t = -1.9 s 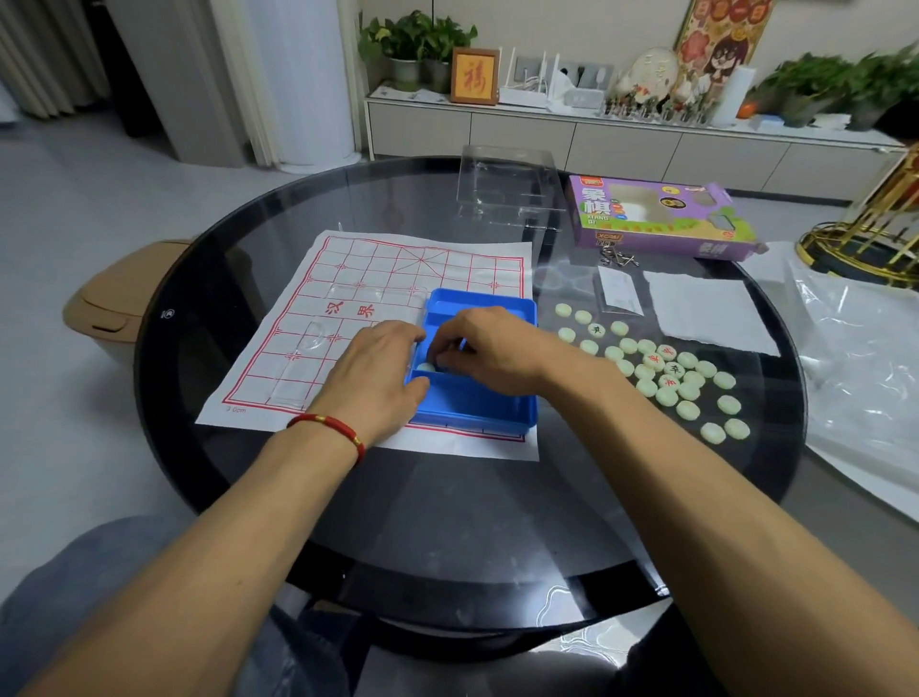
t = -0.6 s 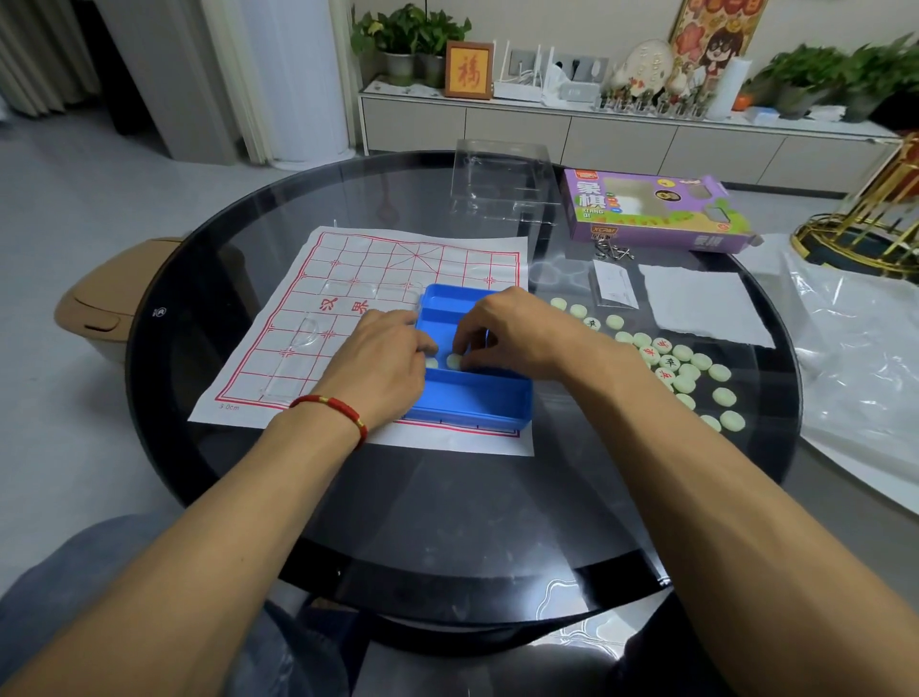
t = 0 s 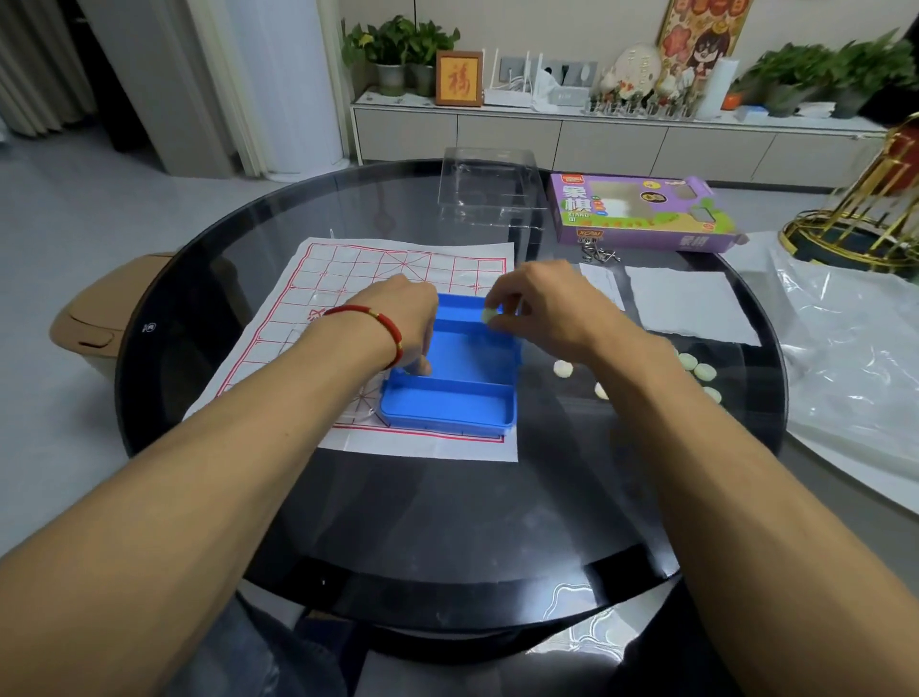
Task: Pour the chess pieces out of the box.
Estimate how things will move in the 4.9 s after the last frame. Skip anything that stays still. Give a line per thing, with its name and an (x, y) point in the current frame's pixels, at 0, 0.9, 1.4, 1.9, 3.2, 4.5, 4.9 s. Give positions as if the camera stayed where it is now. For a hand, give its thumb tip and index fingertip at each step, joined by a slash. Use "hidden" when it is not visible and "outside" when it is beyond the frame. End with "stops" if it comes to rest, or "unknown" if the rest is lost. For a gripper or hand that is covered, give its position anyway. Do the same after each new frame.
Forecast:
blue plastic box with clear lid: (455, 364) (455, 364) (457, 366) (449, 350) (427, 287) (400, 296) (380, 285)
left hand: (431, 369)/(420, 353) (570, 404)/(586, 391) (420, 347)/(424, 317) (357, 349)/(348, 302) (433, 309)/(429, 264) (396, 333)/(358, 270) (370, 309)/(338, 272)
right hand: (489, 316)/(490, 307) (639, 415)/(630, 406) (540, 345)/(562, 362) (509, 335)/(523, 345) (511, 258)/(512, 293) (457, 284)/(443, 305) (444, 251)/(425, 289)

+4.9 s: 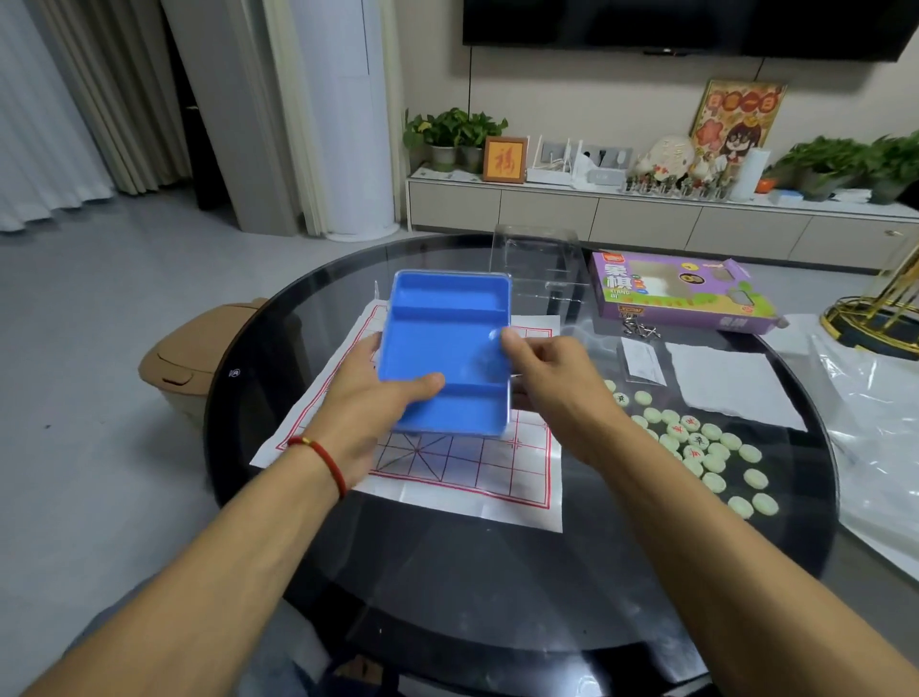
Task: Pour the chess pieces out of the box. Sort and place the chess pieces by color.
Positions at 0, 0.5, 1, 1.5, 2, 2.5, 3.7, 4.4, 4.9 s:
blue plastic box with clear lid: (447, 352) (439, 256) (444, 258) stops
round chess piece, red character: hidden hidden hidden hidden hidden (616, 469) (626, 527) (632, 565) (633, 565)
round chess piece, black character: hidden hidden hidden hidden hidden (685, 491) (675, 534) (633, 493) (633, 493)
round chess piece, black character: hidden hidden hidden hidden hidden hidden hidden (703, 493) (678, 549)
left hand: (437, 373)/(410, 338) (422, 261)/(417, 253) (415, 260)/(409, 260) (427, 417)/(435, 378) (423, 418)/(425, 367) (615, 491)/(620, 459) (630, 534)/(634, 522) (642, 575)/(643, 565) (643, 574)/(641, 563)
right hand: (507, 327)/(485, 358) (538, 325)/(523, 316) (518, 354)/(511, 352) (479, 438)/(474, 398) (542, 423)/(532, 397) (679, 499)/(680, 479) (673, 532)/(669, 520) (701, 498)/(715, 510) (686, 530)/(682, 535)

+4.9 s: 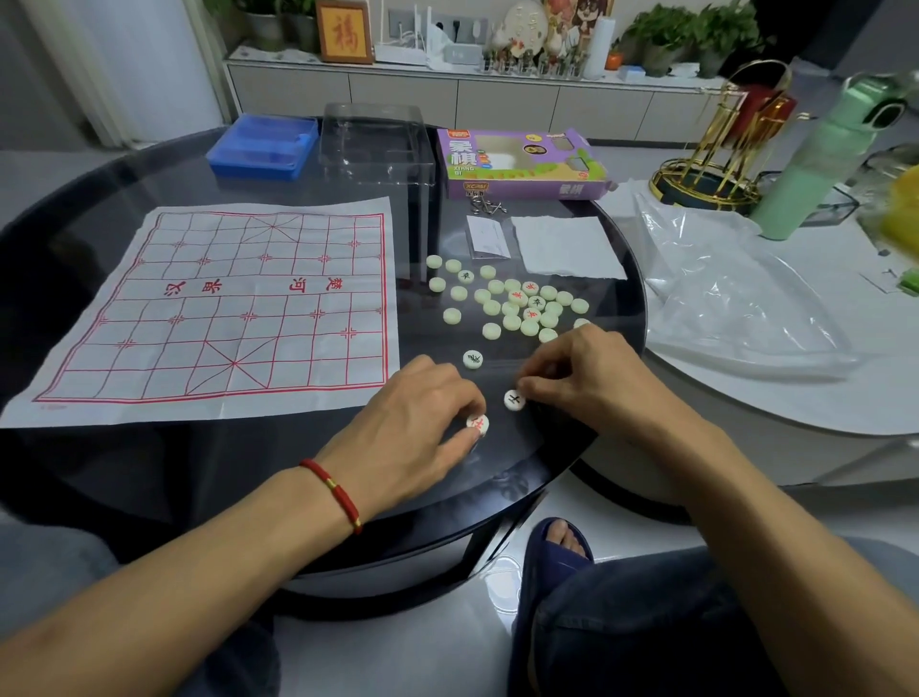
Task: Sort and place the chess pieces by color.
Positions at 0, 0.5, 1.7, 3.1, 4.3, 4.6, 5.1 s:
round chess piece, black character: (514, 400) (498, 380) (473, 360) hidden (461, 341) stops
round chess piece, red character: hidden hidden (498, 350) (484, 410) stops
round chess piece, red character: hidden hidden hidden hidden hidden (580, 326) (540, 367)
left hand: (481, 428)/(478, 418) (481, 426)/(478, 416) (445, 373)/(470, 360) (427, 377)/(459, 348) (421, 386)/(445, 369) (428, 394)/(447, 383) (433, 397)/(448, 387)
right hand: (521, 381)/(516, 386) (495, 381)/(496, 376) (506, 341)/(501, 346) (520, 390)/(522, 381) (523, 340)/(529, 337) (582, 350)/(586, 357) (546, 354)/(545, 364)

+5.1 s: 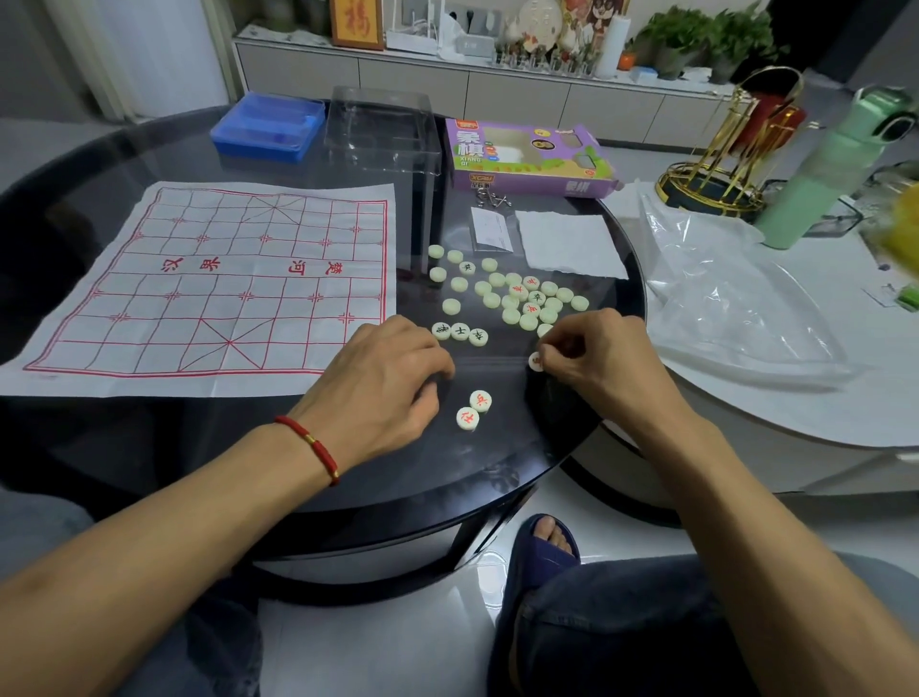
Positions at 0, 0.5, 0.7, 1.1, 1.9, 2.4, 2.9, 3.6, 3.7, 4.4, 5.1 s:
round chess piece, red character: (537, 362) (516, 392) (498, 410) stops
round chess piece, red character: hidden hidden hidden (542, 345) (497, 371) (445, 404) (448, 415) stops
round chess piece, black character: hidden hidden hidden hidden hidden (544, 317) (516, 344) (444, 354) (438, 346) (450, 344) (447, 341)
round chess piece, red character: hidden hidden hidden hidden hidden hidden hidden hidden (528, 309) (518, 347) (507, 389)
left hand: (428, 386)/(443, 378) (455, 392)/(462, 379) (463, 396)/(468, 386) (469, 398)/(472, 391) (474, 369)/(476, 356) (449, 393)/(451, 397) (450, 378)/(452, 391) (435, 344)/(440, 342) (429, 337)/(434, 337) (434, 351)/(456, 344) (419, 350)/(442, 335)
right hand: (543, 349)/(543, 359) (517, 385)/(520, 382) (498, 388)/(503, 395) (538, 350)/(550, 346) (505, 359)/(503, 371) (534, 325)/(538, 315) (523, 337)/(523, 342) (501, 324)/(499, 331) (536, 308)/(530, 309) (527, 334)/(529, 338) (547, 320)/(548, 330)

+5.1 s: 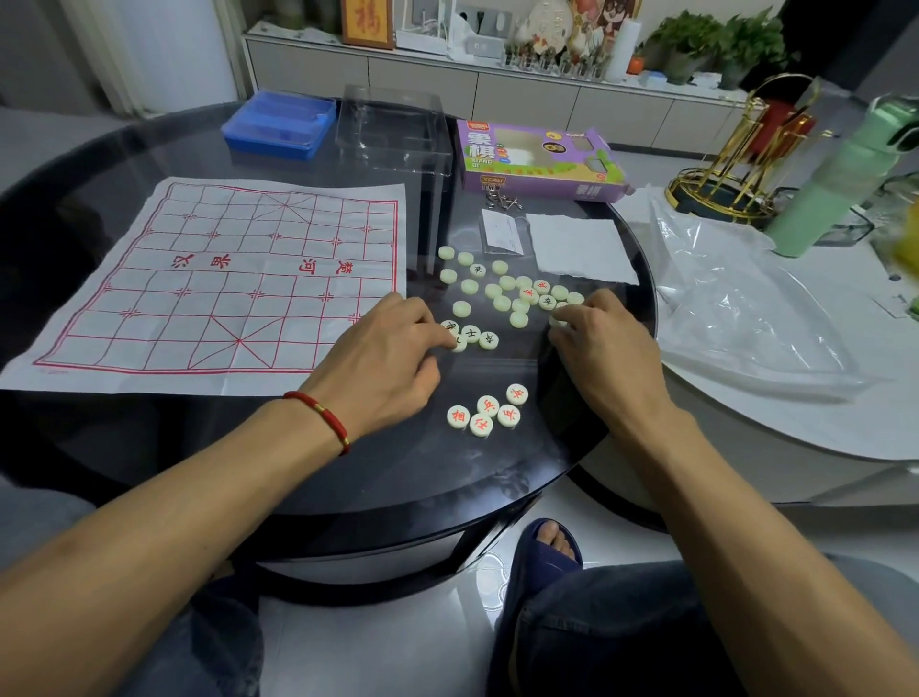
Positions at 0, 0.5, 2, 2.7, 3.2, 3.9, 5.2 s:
round chess piece, red character: (557, 322) (531, 348) (465, 403) stops
round chess piece, red character: hidden hidden (531, 347) (534, 408) stops
round chess piece, black character: hidden hidden hidden hidden (535, 340) (450, 355) hidden
round chess piece, red character: hidden hidden hidden hidden hidden (531, 310) (544, 388)
left hand: (429, 352)/(453, 338) (443, 350)/(464, 343) (467, 351)/(476, 343) (454, 361)/(473, 356) (445, 352)/(469, 338) (446, 344)/(452, 337) (440, 339)/(447, 333)
right hand: (558, 325)/(558, 335) (540, 334)/(536, 342) (539, 335)/(530, 354) (547, 342)/(538, 346) (544, 334)/(543, 335) (530, 322)/(526, 320) (548, 356)/(551, 358)

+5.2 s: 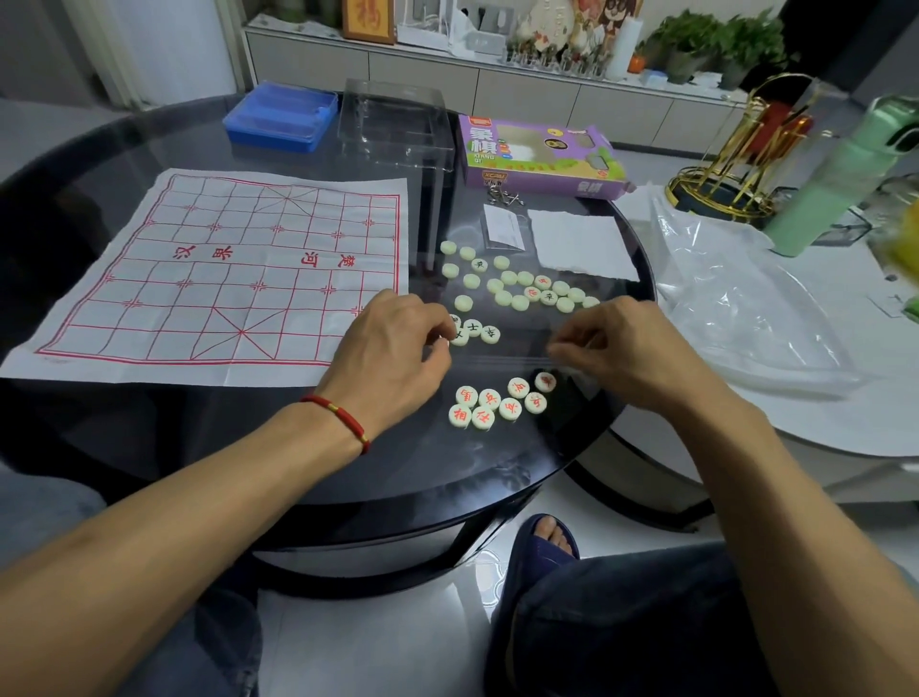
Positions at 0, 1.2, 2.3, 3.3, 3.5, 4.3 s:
round chess piece, red character: hidden (455, 359) (442, 409) stops
round chess piece, black character: hidden hidden (474, 339) (436, 330) hidden hidden
round chess piece, red character: hidden hidden hidden (554, 316) (574, 359) (556, 396)
left hand: (442, 333)/(450, 327) (459, 350)/(456, 344) (468, 333)/(467, 327) (428, 305)/(441, 306) (438, 328)/(452, 324) (427, 328)/(445, 323)
right hand: (550, 351)/(552, 352) (525, 302)/(526, 312) (462, 356)/(471, 322) (552, 319)/(550, 311) (576, 358)/(574, 354) (522, 304)/(525, 302)

